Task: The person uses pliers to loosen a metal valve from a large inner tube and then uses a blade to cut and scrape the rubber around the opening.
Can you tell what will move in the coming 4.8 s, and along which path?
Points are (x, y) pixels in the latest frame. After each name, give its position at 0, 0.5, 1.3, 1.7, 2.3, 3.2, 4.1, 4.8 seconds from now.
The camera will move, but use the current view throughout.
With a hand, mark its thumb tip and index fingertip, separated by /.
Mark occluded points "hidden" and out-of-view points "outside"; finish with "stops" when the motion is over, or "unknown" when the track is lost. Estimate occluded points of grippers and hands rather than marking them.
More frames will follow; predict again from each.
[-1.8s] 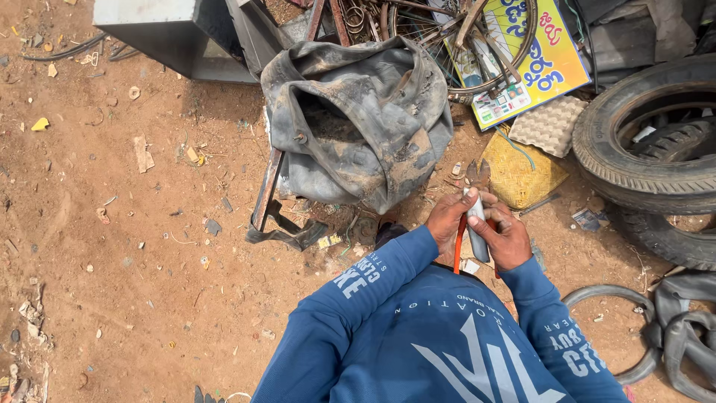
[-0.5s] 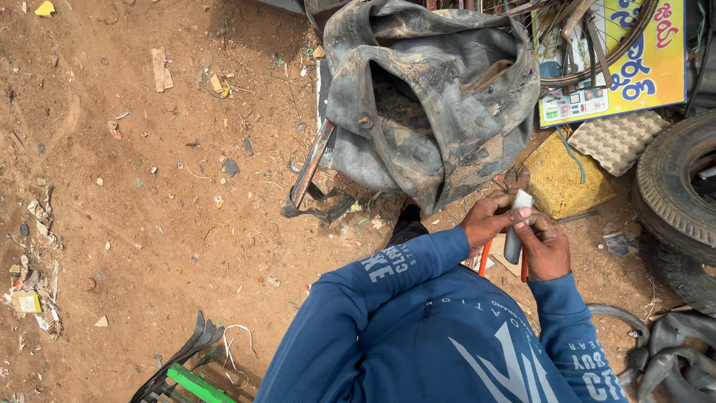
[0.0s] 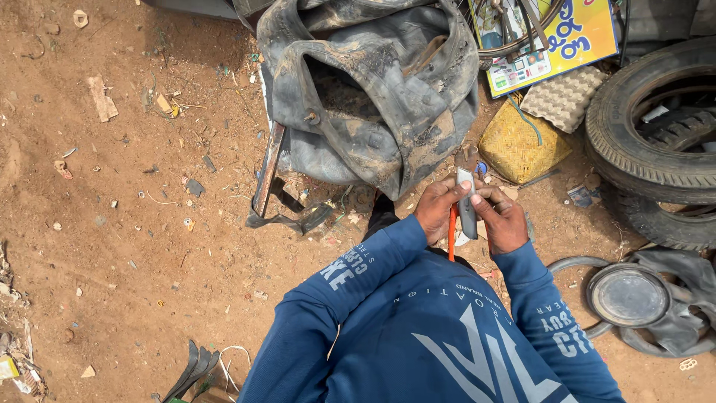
orange-handled pliers: (460, 204) (479, 190) (505, 213) (564, 278) (535, 273) (496, 267) stops
grey utility knife: (467, 203) (463, 208) (367, 206) (347, 196) (364, 186) (453, 221) (359, 176) (378, 152)
left hand: (464, 183)/(478, 184) (469, 190)/(482, 190) (361, 186)/(374, 186) (340, 178)/(350, 179) (355, 168)/(365, 169) (458, 228)/(454, 208) (342, 163)/(357, 157) (346, 145)/(341, 147)
right hand: (474, 201)/(469, 196) (475, 226)/(474, 204) (466, 232)/(469, 213) (547, 245)/(541, 239) (494, 294)/(489, 281) (447, 234)/(440, 232) (372, 169)/(358, 175) (387, 135)/(367, 157)

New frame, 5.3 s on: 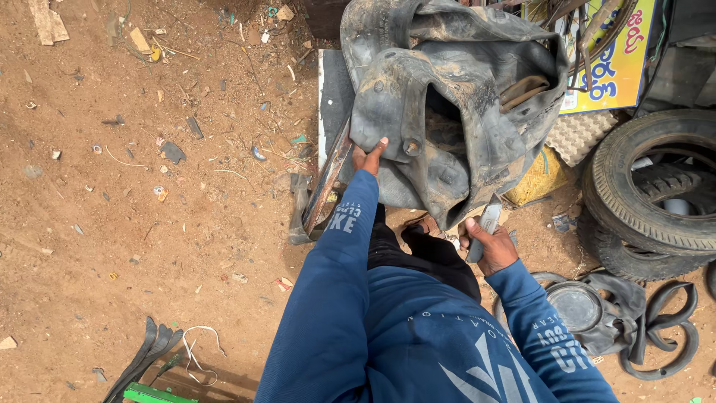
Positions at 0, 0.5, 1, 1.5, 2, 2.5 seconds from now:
grey utility knife: (484, 228) (507, 143) (560, 116) (459, 130) (431, 126) (424, 126)
large grey rubber inner tube: (453, 101) (455, 103) (457, 104) (455, 104) (464, 120) (458, 132)
left hand: (386, 140)/(368, 132) (435, 196)/(418, 176) (390, 132)/(357, 106) (420, 146)/(414, 112) (412, 147)/(409, 112) (407, 151)/(414, 104)
right hand: (471, 220)/(466, 226) (533, 110)/(513, 127) (528, 104)/(547, 109) (450, 133)/(453, 136) (431, 133)/(439, 128) (424, 133)/(434, 129)

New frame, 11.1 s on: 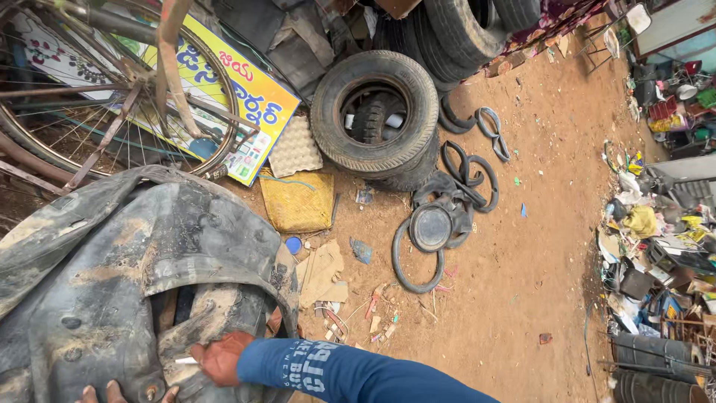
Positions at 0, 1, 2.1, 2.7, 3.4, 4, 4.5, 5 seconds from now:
grey utility knife: (190, 360) (206, 398) outside (189, 402) outside (164, 402) (123, 360) outside
large grey rubber inner tube: (145, 291) (126, 352) (134, 366) (166, 344) (178, 346) (177, 345) (166, 345) (182, 344)
left hand: (183, 375)/(146, 384) outside outside outside outside outside outside outside
right hand: (208, 367)/(201, 353) outside/(216, 395) outside outside/(191, 399) outside outside/(150, 401) (122, 370)/(113, 355) outside

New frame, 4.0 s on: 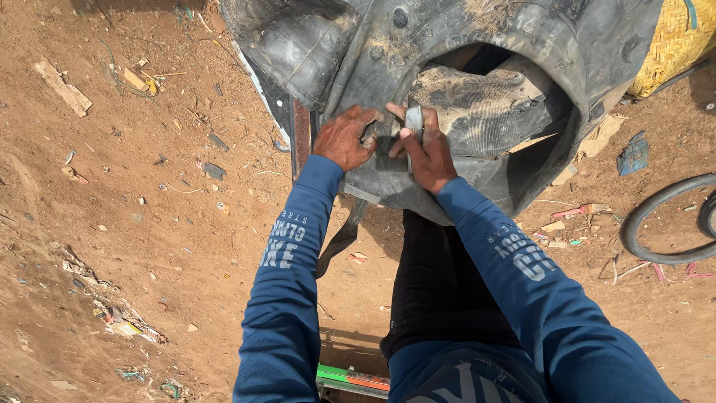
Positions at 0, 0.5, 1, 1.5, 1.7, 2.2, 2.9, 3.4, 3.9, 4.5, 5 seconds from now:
grey utility knife: (414, 128) (417, 57) (415, 163) (417, 143) (430, 130) (426, 119) (404, 112) (397, 104) (408, 113) (421, 124) (418, 106)
large grey rubber inner tube: (453, 78) (455, 73) (453, 79) (458, 80) (462, 79) (461, 86) (451, 100) (453, 114) (456, 116) (457, 122) (456, 126)
left hand: (373, 144)/(376, 116) (387, 138)/(378, 120) (384, 136)/(378, 109) (394, 132)/(390, 110) (392, 125)/(386, 106) (389, 111)/(387, 85) (391, 108)/(386, 94) (388, 100)/(377, 97) (398, 105)/(391, 95) (406, 96)/(397, 91) (402, 101)/(394, 95)
right hand: (404, 131)/(403, 114) (411, 68)/(412, 42) (407, 154)/(407, 141) (394, 138)/(405, 127) (398, 130)/(416, 119) (405, 126)/(429, 117) (401, 127)/(411, 124) (391, 133)/(408, 115) (398, 144)/(418, 127) (415, 136)/(431, 134) (414, 119)/(431, 112)

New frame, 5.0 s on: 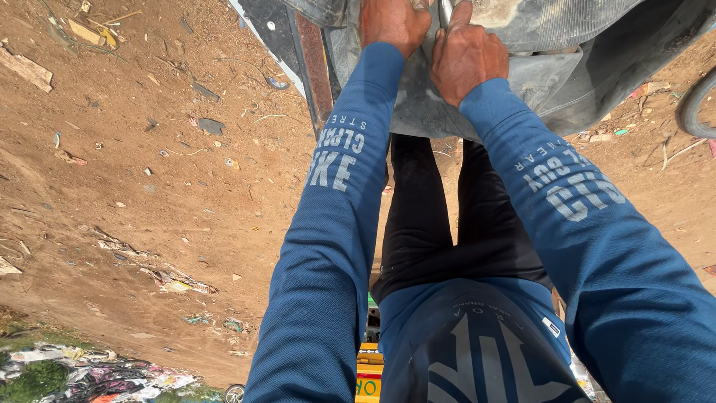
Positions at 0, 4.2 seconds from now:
grey utility knife: (445, 13) (537, 36)
left hand: (419, 10)/(407, 2) (409, 35)/(405, 7)
right hand: (442, 36)/(465, 20) (457, 24)/(466, 25)

